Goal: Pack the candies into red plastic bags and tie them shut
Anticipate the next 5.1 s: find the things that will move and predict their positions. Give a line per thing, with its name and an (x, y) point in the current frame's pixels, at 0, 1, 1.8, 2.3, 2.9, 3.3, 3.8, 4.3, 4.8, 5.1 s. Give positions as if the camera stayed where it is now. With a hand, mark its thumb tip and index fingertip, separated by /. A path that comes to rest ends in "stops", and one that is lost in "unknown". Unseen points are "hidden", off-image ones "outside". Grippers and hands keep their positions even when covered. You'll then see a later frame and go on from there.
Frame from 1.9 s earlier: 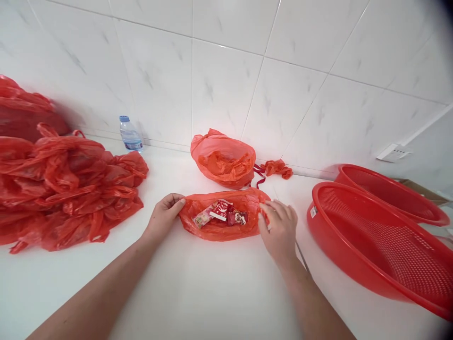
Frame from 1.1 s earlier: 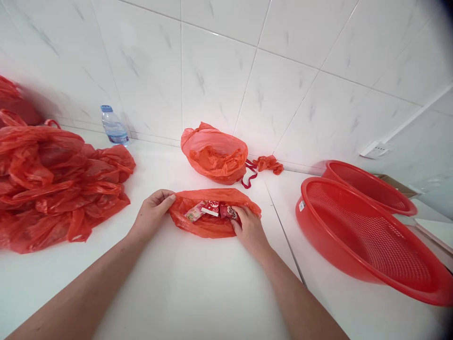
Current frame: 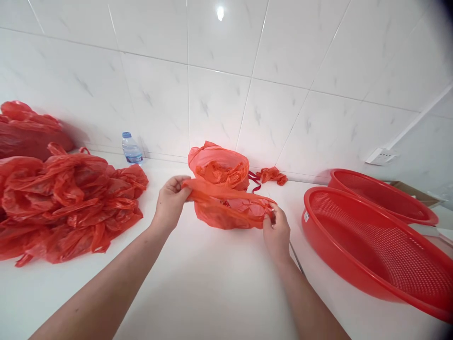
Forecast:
red plastic bag with candies: (228, 207) (224, 214) (219, 222) (235, 216) (229, 220) (228, 227) (229, 229) (226, 231) (229, 237) (229, 243)
left hand: (195, 188)/(193, 182) (181, 177)/(175, 158) (191, 228)/(195, 206) (215, 200)/(219, 195) (215, 203)/(220, 202) (214, 207)/(216, 207) (211, 208)/(213, 207) (214, 208)/(213, 207) (218, 208)/(215, 215) (221, 214)/(218, 219)
right hand: (268, 217)/(268, 205) (301, 215)/(286, 200) (239, 228)/(235, 216) (266, 217)/(252, 204) (247, 206)/(244, 201) (245, 209)/(240, 205) (246, 211)/(243, 212) (239, 214)/(235, 210) (248, 205)/(247, 218) (236, 212)/(226, 205)

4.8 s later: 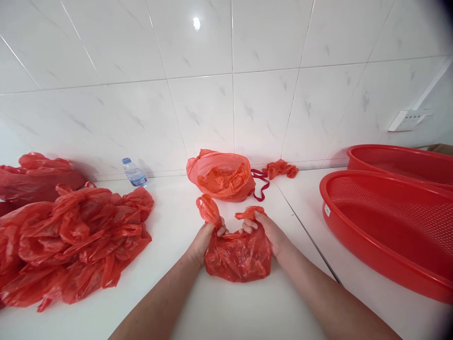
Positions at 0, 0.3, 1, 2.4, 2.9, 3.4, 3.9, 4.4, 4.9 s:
red plastic bag with candies: (238, 252) (239, 260) (243, 260) (241, 261) (241, 263) (244, 262) (250, 253) (270, 242) (262, 259)
left hand: (222, 219)/(221, 227) (228, 225)/(225, 231) (238, 234)/(233, 214) (238, 237)/(232, 238) (236, 236)/(230, 238) (238, 237)/(232, 238) (235, 241)/(233, 250) (256, 272)/(260, 285) (258, 265)/(257, 233)
right hand: (254, 211)/(256, 226) (241, 221)/(231, 214) (242, 217)/(252, 233) (246, 230)/(241, 227) (245, 232)/(234, 222) (249, 229)/(239, 220) (256, 213)/(252, 210) (274, 209)/(268, 207) (250, 222)/(249, 223)

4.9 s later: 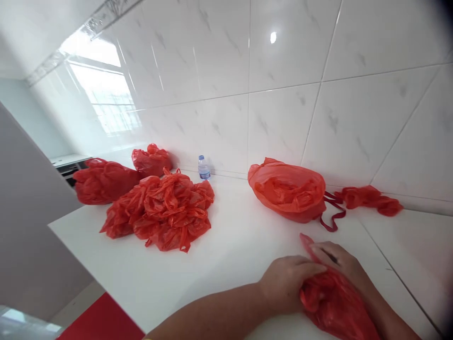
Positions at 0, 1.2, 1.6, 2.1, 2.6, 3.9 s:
empty red plastic bag: hidden hidden (289, 195) (294, 189) (299, 222) (297, 240)
left hand: (328, 306)/(331, 267) (203, 189)/(197, 174) (275, 194)/(281, 188) (277, 184)/(277, 184) (282, 252)/(281, 254) (253, 219)/(261, 223)
right hand: (317, 249)/(313, 249) (321, 247)/(314, 244) (325, 246)/(316, 244) (327, 245)/(318, 244) (313, 249)/(301, 237) (336, 250)/(333, 255)

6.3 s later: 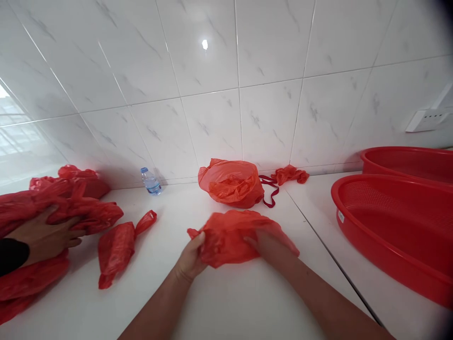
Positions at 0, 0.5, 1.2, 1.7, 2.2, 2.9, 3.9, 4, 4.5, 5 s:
empty red plastic bag: (239, 238) (238, 231) (234, 251) (240, 262) (241, 257) (240, 252) (238, 253) (238, 254) (238, 260) (235, 261)
left hand: (207, 231)/(216, 228) (231, 249)/(229, 245) (228, 263)/(230, 252) (224, 286)/(239, 246) (228, 257)/(237, 241) (234, 259)/(236, 253) (226, 255)/(231, 248) (229, 264)/(231, 244) (223, 282)/(233, 249) (223, 258)/(223, 239)

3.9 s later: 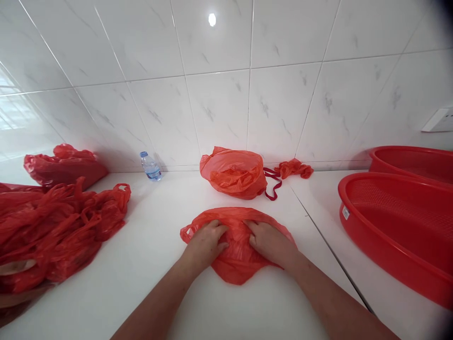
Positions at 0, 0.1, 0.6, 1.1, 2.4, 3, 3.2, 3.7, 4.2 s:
empty red plastic bag: (238, 243) (238, 243) (238, 249) (235, 250) (239, 250) (242, 256) (245, 263) (239, 250) (237, 242)
left hand: (226, 243)/(231, 237) (229, 252)/(230, 233) (221, 269)/(233, 238) (222, 246)/(223, 228) (237, 261)/(242, 235) (273, 314)/(264, 314) (245, 254)/(245, 263) (232, 248)/(227, 234) (230, 240)/(224, 232)
right hand: (256, 234)/(245, 226) (257, 234)/(245, 226) (241, 242)/(248, 246) (244, 252)/(237, 227) (250, 225)/(249, 211) (246, 225)/(247, 216) (246, 226)/(246, 217) (241, 229)/(238, 229) (248, 239)/(238, 238)

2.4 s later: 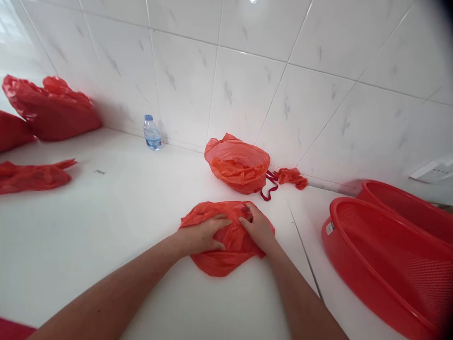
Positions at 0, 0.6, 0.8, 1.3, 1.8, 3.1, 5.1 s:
empty red plastic bag: (226, 237) (228, 243) (229, 250) (227, 237) (226, 229) (231, 227) (241, 253)
left hand: (223, 247)/(232, 225) (248, 299)/(239, 297) (233, 242)/(232, 250) (220, 234)/(218, 221) (221, 227)/(215, 217) unknown
right hand: (242, 218)/(243, 204) (237, 217)/(239, 209) (238, 217)/(239, 210) (235, 219)/(230, 218) (237, 229)/(227, 226) (267, 209)/(270, 220) (225, 241)/(222, 229)

